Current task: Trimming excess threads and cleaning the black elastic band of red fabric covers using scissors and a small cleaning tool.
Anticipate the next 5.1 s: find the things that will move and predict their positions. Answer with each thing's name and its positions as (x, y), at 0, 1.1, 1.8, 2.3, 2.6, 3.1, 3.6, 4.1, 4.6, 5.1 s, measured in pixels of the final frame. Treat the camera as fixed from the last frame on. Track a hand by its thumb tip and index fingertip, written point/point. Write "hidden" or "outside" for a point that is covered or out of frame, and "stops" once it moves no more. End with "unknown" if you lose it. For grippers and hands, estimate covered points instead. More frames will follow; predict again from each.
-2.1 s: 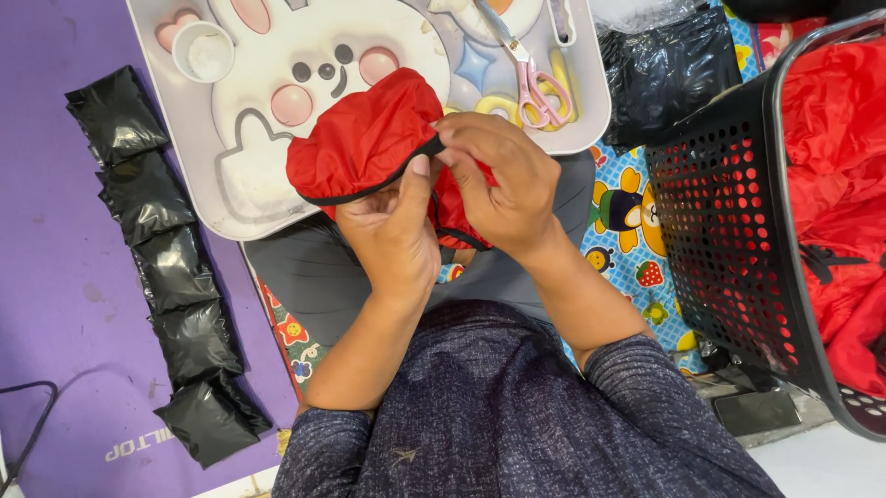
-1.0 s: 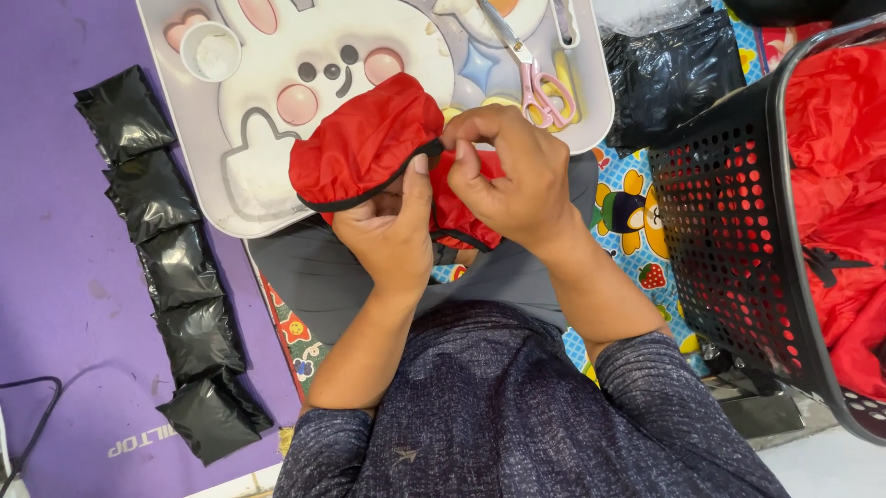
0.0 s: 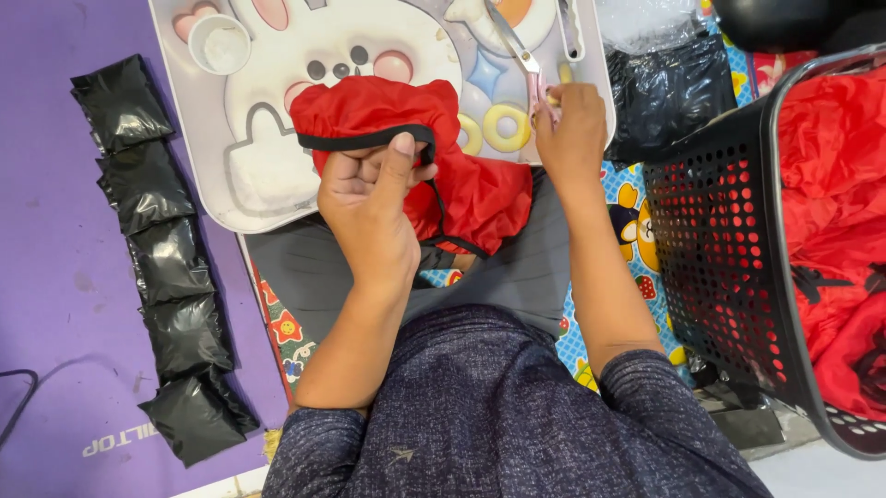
red fabric cover with black elastic: (422, 138) (395, 137) (385, 138) (387, 139) (387, 138) (384, 139) (382, 138) (379, 138) (383, 142) (375, 144)
pink-handled scissors: (532, 69) (536, 187) (518, 189) (522, 184) (524, 183) (533, 186) (515, 185) (517, 180) (524, 179) (525, 176)
left hand: (399, 144)/(389, 135) (406, 164)/(374, 143) (402, 178)/(372, 145) (402, 179)/(371, 143) (402, 178)/(371, 142) (400, 175)/(365, 140) (396, 176)/(365, 137) (397, 177)/(362, 137) (386, 168)/(342, 130) (368, 163)/(325, 119)
right hand: (542, 108)/(552, 92) (505, 232)/(549, 209) (528, 213)/(548, 203) (532, 209)/(554, 195) (535, 203)/(557, 189) (522, 212)/(557, 197) (522, 205)/(548, 193) (535, 196)/(549, 186) (514, 200)/(548, 187) (515, 204)/(543, 190)

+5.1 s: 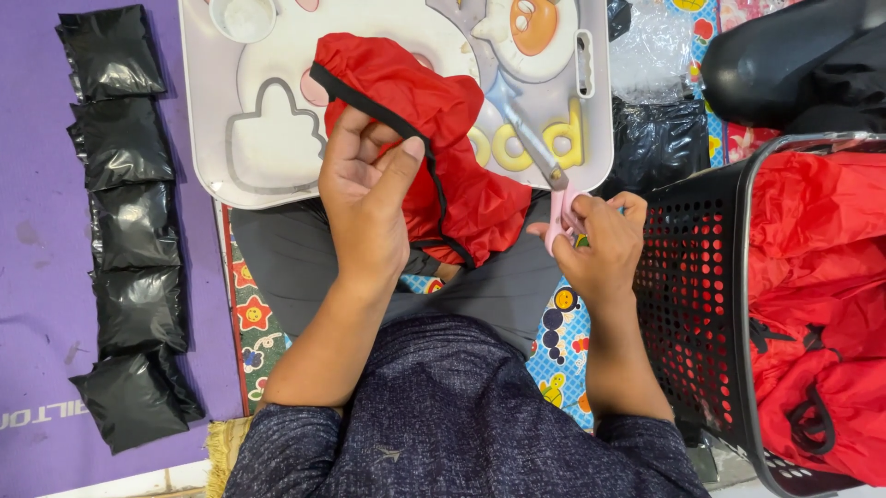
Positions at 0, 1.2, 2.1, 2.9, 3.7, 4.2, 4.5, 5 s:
red fabric cover with black elastic: (429, 125) (429, 117) (425, 123) (417, 126) (438, 146) (445, 163) (456, 163) (467, 164)
pink-handled scissors: (556, 183) (538, 184) (574, 139) (561, 105) stops
left hand: (419, 142)/(385, 90) (428, 151)/(391, 94) (420, 138)/(374, 86) (412, 144)/(371, 88) (449, 178)/(447, 167) (383, 139)/(375, 111) (362, 121)/(367, 98) (393, 140)/(393, 115)
right hand: (536, 210)/(566, 200) (551, 198)/(563, 203) (556, 188)/(583, 173) (568, 151)/(576, 140) (479, 197)/(474, 187) (528, 204)/(543, 201) (560, 211)/(576, 216) (529, 199)/(561, 186)

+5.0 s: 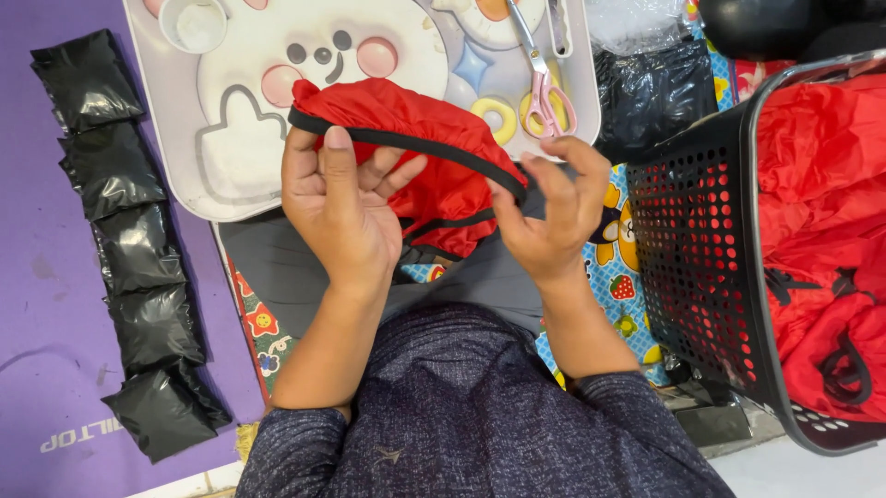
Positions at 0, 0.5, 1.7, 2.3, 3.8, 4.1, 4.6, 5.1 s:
red fabric cover with black elastic: (422, 149) (392, 133) (363, 116) (446, 138) (317, 61) (347, 73) (332, 82) (346, 85)
left hand: (335, 137)/(333, 109) (421, 164)/(318, 104) (356, 117)/(340, 109) (375, 150)/(347, 133) unknown
right hand: (500, 174)/(527, 158) (466, 182)/(474, 164) (521, 148)/(531, 135) (576, 118)/(591, 101) (537, 126)/(557, 105) (535, 132)/(544, 109) (519, 144)/(533, 139) (517, 146)/(527, 149)

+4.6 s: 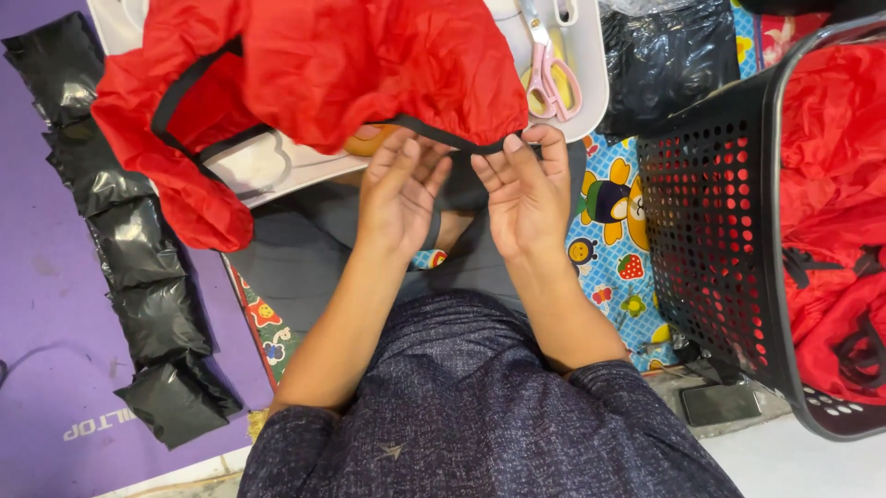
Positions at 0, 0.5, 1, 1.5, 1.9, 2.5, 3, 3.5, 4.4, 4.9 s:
red fabric cover with black elastic: (312, 76) (326, 79) (322, 86) (321, 94) (315, 100) (324, 98) (330, 96) stops
left hand: (409, 145)/(415, 125) (371, 144)/(362, 129) (386, 150)/(359, 129) (363, 156)/(324, 149) (386, 165)/(358, 148) (324, 165)/(322, 163) (334, 157)/(345, 169) (344, 160)/(353, 173) (364, 166)/(371, 177) (351, 172)/(359, 181)
right hand: (514, 137)/(529, 131) (512, 139)/(523, 142) (465, 163)/(459, 164) (502, 149)/(502, 159) (476, 162)/(466, 159) (490, 158)/(495, 173) (498, 146)/(496, 166) (489, 154)/(490, 173) (450, 169)/(449, 162) (490, 154)/(496, 167)

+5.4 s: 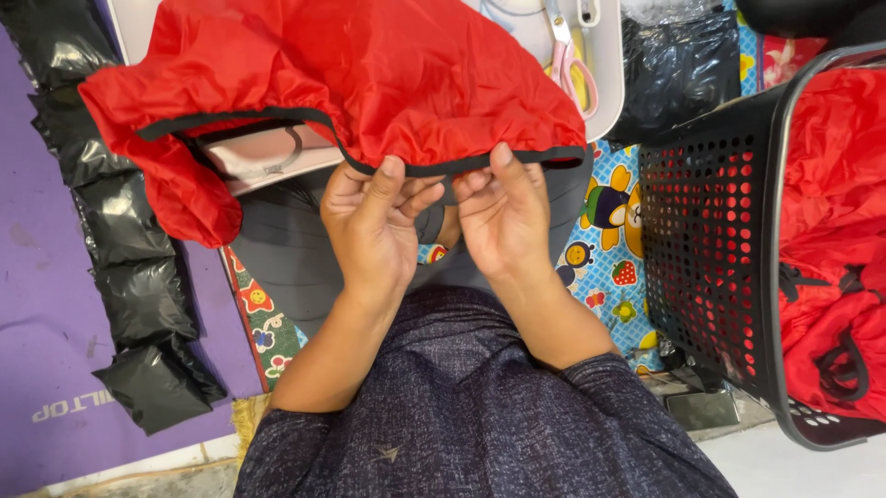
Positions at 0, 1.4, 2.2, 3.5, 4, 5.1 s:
red fabric cover with black elastic: (353, 83) (331, 94) (355, 102) (366, 105) (390, 101) (394, 105)
left hand: (386, 159)/(386, 170) (323, 143)/(355, 158) (347, 166)/(371, 174) (378, 162)/(399, 182) (315, 161)/(348, 188) (369, 159)/(390, 186)
right hand: (501, 148)/(502, 157) (542, 119)/(534, 143) (508, 139)/(511, 159) (449, 161)/(447, 155) (509, 137)/(513, 157) (412, 170)/(411, 162)

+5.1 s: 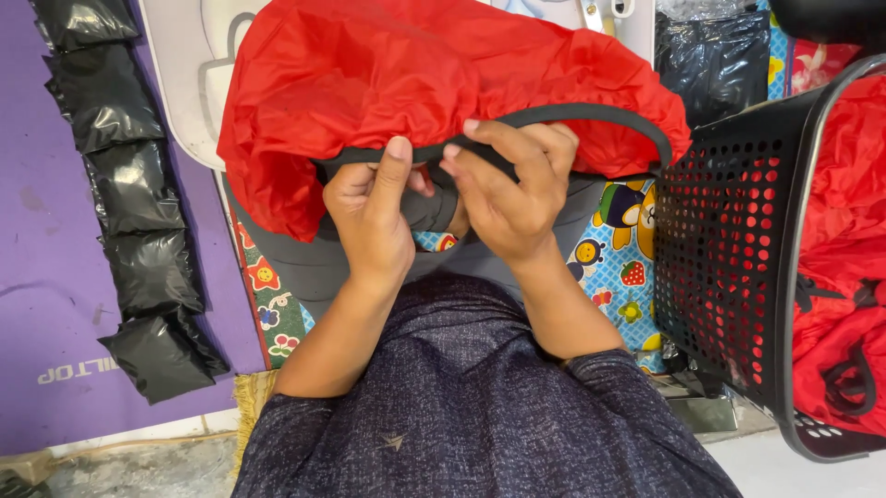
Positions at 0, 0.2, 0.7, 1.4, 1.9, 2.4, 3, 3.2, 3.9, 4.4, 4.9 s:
left hand: (397, 143)/(415, 173) (382, 148)/(410, 185) (414, 147)/(429, 153) (439, 158)/(442, 164) (436, 154)/(441, 168) (429, 149)/(438, 169) (431, 154)/(438, 171) (428, 154)/(437, 171) (432, 159)/(438, 170) stops
right hand: (442, 158)/(442, 150) (466, 146)/(458, 139) (482, 150)/(464, 162) (465, 155)/(459, 156) (464, 157)/(458, 155) (464, 155)/(465, 144) (467, 158)/(468, 165) (471, 159)/(470, 158) (457, 161)/(458, 159) (475, 156)/(476, 142) (472, 160)/(473, 162)

